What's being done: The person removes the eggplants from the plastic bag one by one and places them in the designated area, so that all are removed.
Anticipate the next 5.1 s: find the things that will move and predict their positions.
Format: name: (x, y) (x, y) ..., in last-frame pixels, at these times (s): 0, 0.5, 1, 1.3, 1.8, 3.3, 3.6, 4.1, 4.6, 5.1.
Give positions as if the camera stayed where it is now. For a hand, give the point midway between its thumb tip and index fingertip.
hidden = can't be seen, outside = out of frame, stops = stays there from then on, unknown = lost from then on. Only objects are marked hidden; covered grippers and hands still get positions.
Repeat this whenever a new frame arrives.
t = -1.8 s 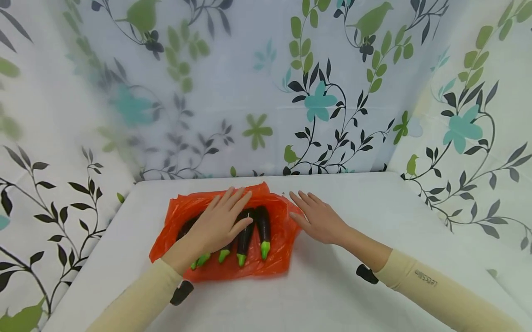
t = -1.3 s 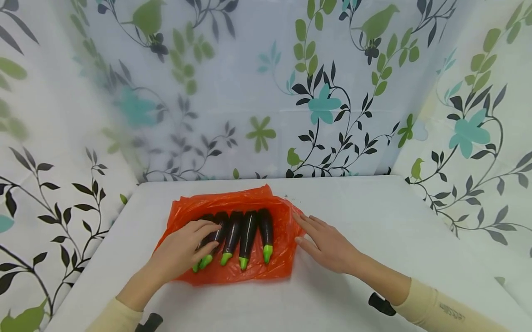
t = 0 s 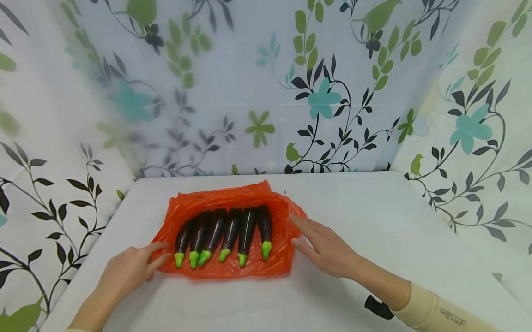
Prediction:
dark purple eggplant with green stem: (265, 230) (265, 230) (265, 230) (265, 230) (265, 230) (264, 229) (266, 230) (270, 232) (279, 216) (298, 193)
right hand: (286, 229) (275, 227) (265, 228) (261, 225) (258, 226) (257, 235) (259, 234) (263, 236) (274, 223) (293, 198)

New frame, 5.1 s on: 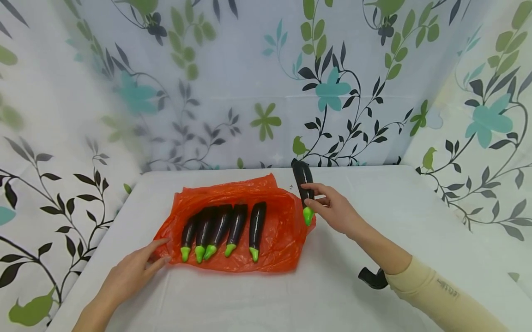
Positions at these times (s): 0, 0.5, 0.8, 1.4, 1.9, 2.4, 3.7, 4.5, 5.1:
dark purple eggplant with green stem: (305, 189) (324, 179) (327, 183) (321, 191) (319, 194) stops
right hand: (299, 194) (317, 181) (319, 183) (314, 191) (312, 195) (311, 194) (319, 188) (296, 195) (281, 208)

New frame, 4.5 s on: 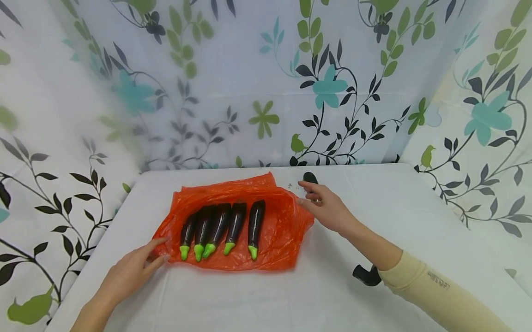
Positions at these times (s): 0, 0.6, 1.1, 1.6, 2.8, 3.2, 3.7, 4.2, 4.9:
right hand: (294, 192) (279, 205) (263, 214) (254, 220) (247, 235) (246, 237) (247, 236) (248, 233) (252, 231)

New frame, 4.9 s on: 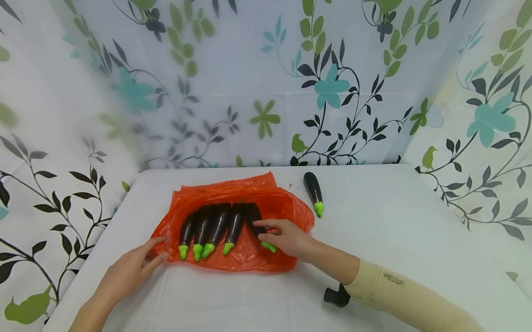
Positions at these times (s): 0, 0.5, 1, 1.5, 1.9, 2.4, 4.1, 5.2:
dark purple eggplant with green stem: (258, 228) (263, 229) (279, 210) (313, 186) (328, 178) (332, 182) (328, 192) (329, 193)
right hand: (252, 231) (258, 236) (275, 216) (307, 188) (319, 181) (323, 185) (320, 194) (323, 193)

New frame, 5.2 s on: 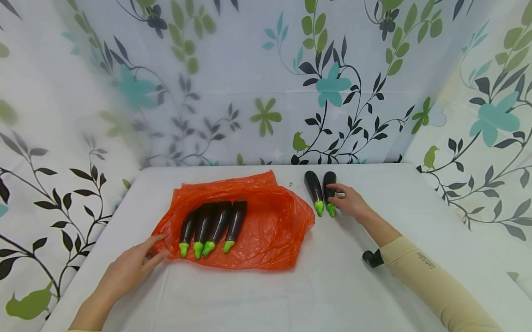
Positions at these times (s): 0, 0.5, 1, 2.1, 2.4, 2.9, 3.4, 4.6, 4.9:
right hand: (324, 192) (324, 189) (323, 181) (277, 206) (263, 213) (247, 221) (234, 229) (228, 235) (227, 232)

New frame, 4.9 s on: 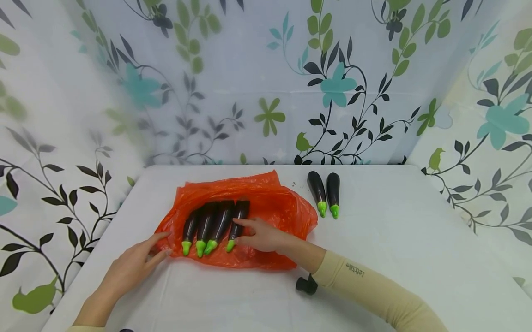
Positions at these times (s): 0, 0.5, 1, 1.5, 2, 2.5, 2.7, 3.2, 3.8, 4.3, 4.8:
dark purple eggplant with green stem: (238, 224) (240, 226) (242, 225) (245, 225) (254, 227) (270, 228) (279, 226) (296, 204) (325, 183) (356, 169) (361, 178)
right hand: (230, 232) (234, 229) (230, 224) (234, 222) (244, 225) (262, 230) (271, 227) (290, 206) (321, 184) (348, 171) (354, 175)

